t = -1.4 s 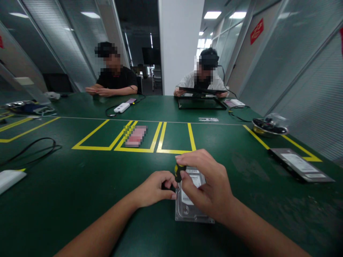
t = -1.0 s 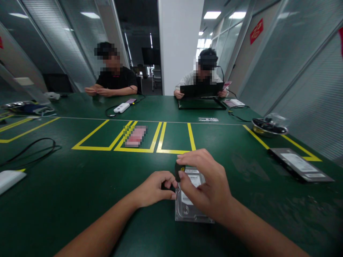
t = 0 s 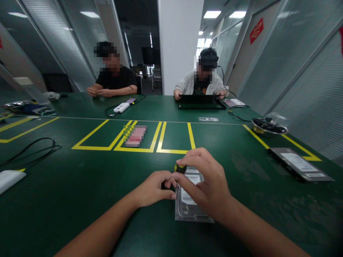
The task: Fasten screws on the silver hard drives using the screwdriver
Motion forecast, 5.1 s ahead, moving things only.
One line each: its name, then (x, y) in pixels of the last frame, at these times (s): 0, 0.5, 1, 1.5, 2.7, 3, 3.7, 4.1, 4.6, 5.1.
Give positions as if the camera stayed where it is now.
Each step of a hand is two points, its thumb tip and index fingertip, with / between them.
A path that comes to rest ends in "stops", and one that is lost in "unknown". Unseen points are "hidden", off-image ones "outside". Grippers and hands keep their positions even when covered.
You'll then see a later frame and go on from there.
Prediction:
right hand: (180, 174)/(177, 163) (184, 176)/(176, 165) (187, 174)/(174, 161) (186, 171)/(175, 161) (183, 172)/(175, 162) (183, 172)/(175, 161) (182, 172)/(178, 162) (184, 170)/(176, 161) (186, 172)/(175, 161) (180, 172)/(179, 163)

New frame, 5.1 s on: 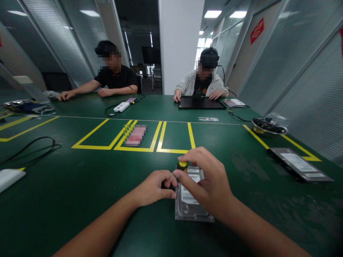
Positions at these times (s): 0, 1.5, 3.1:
black and yellow screwdriver: (181, 171) (199, 167) (247, 182)
left hand: (178, 196)/(176, 188) (177, 197)/(175, 184) (187, 231)/(199, 199)
right hand: (180, 172)/(179, 162) (207, 158)/(204, 152) (251, 199)/(251, 191)

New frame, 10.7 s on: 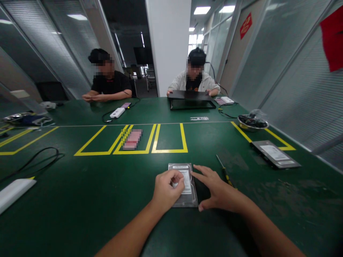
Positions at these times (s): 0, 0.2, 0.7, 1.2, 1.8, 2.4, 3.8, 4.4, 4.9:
silver hard drive with white label: (182, 184) (182, 184) (179, 182) (176, 180) stops
left hand: (181, 180)/(182, 182) (180, 180)/(181, 181) (179, 182)/(181, 182) (182, 179)/(184, 181) (184, 177)/(186, 178) (184, 179)/(187, 179) (181, 181)/(184, 178) (188, 200)/(188, 179) (188, 199)/(187, 180)
right hand: (200, 212)/(190, 172) (200, 215)/(189, 173) (194, 210)/(186, 172) (190, 208)/(184, 172) (191, 205)/(186, 173) (195, 189)/(192, 171) (195, 187)/(192, 173) (214, 169)/(215, 165) (225, 178)/(224, 172)

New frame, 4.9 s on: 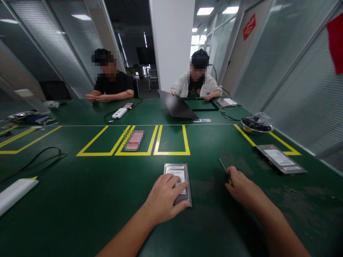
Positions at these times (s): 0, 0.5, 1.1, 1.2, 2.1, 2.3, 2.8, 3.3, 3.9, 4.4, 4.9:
black and yellow screwdriver: (229, 176) (222, 158) (210, 169) (207, 170) (198, 172) (194, 170) (189, 169) (188, 169) (189, 169) stops
right hand: (228, 182)/(227, 176) (227, 166)/(230, 161) (219, 163)/(219, 157) (215, 164)/(214, 158) (204, 168)/(204, 162) (194, 167)/(197, 163) (185, 159)/(197, 164) (189, 159)/(192, 162) (190, 165)/(190, 164) (191, 161)/(187, 159) (189, 160)/(187, 156)

